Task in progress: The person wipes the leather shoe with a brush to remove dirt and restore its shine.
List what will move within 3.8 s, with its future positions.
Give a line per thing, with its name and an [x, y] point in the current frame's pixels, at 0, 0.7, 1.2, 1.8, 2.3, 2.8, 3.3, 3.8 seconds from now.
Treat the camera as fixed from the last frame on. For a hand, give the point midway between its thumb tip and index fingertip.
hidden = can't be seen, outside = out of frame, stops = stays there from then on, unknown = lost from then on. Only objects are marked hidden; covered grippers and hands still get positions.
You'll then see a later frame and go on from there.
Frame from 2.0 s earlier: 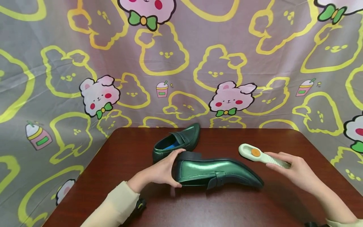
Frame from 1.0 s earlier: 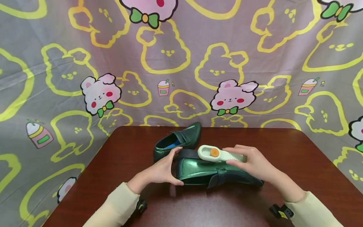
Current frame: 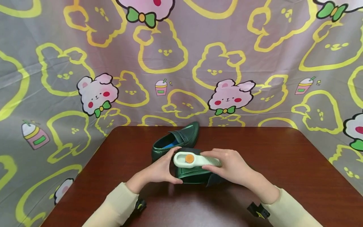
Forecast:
shiny green leather loafer: [211, 176] [211, 174] [209, 176] [211, 178] [206, 181] [214, 174] [215, 171] [214, 178]
pale green shoe brush: [197, 160] [193, 152] [191, 157] [193, 165] [188, 169] [199, 159] [209, 152] [208, 169]
right hand: [202, 162] [197, 157] [194, 161] [196, 167] [192, 168] [203, 161] [213, 156] [212, 169]

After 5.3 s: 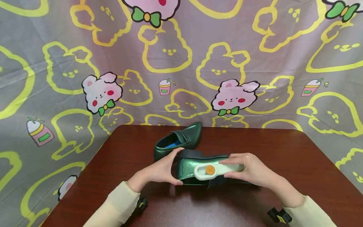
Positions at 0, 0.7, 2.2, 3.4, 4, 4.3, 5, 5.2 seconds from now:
shiny green leather loafer: [218, 179] [218, 177] [218, 173] hidden [218, 170] [212, 171] [218, 170] [210, 165]
pale green shoe brush: [218, 170] [221, 167] [219, 163] [229, 165] [240, 151] [232, 169] [240, 154] [234, 172]
right hand: [222, 171] [225, 169] [222, 165] [234, 168] [243, 155] [236, 171] [243, 158] [239, 173]

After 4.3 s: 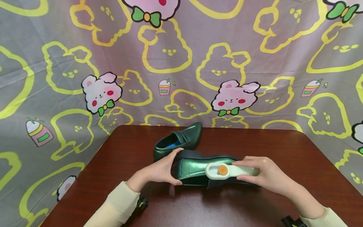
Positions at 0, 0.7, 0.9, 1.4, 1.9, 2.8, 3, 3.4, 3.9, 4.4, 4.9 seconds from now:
shiny green leather loafer: [211, 173] [218, 171] [209, 167] [217, 172] [215, 172] [217, 170] stops
pale green shoe brush: [231, 171] [240, 155] [234, 174] [247, 156] [243, 169] [252, 164] [261, 159] [253, 170] [267, 166] [266, 167] [261, 172]
right hand: [236, 172] [243, 160] [238, 175] [249, 161] [247, 173] [256, 167] [263, 163] [258, 173] [272, 169] [270, 171] [266, 175]

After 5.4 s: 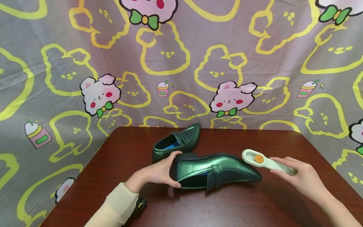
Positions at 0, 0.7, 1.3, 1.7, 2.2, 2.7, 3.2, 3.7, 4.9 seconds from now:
shiny green leather loafer: [216, 171] [215, 171] [216, 171] [215, 171] [216, 171] [214, 170] [213, 163] [210, 161] [169, 127]
pale green shoe brush: [268, 163] [274, 172] [289, 179] [268, 179] [270, 163] [255, 159] [257, 159] [256, 159] [260, 155]
left hand: [181, 168] [181, 169] [181, 168] [181, 169] [180, 171] [181, 170] [188, 169] [181, 169] [139, 140]
right hand: [272, 167] [279, 175] [294, 183] [274, 182] [277, 166] [260, 163] [262, 162] [260, 162] [264, 158]

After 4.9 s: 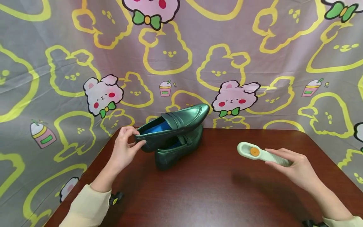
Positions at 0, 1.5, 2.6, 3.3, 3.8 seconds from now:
shiny green leather loafer: [172, 127] [154, 140] stops
pale green shoe brush: [263, 155] [262, 156] [251, 154] [236, 157] [229, 159]
left hand: [142, 140] [136, 150] [163, 155] [163, 168] [157, 168]
right hand: [268, 158] [267, 159] [256, 159] [242, 158] [233, 159]

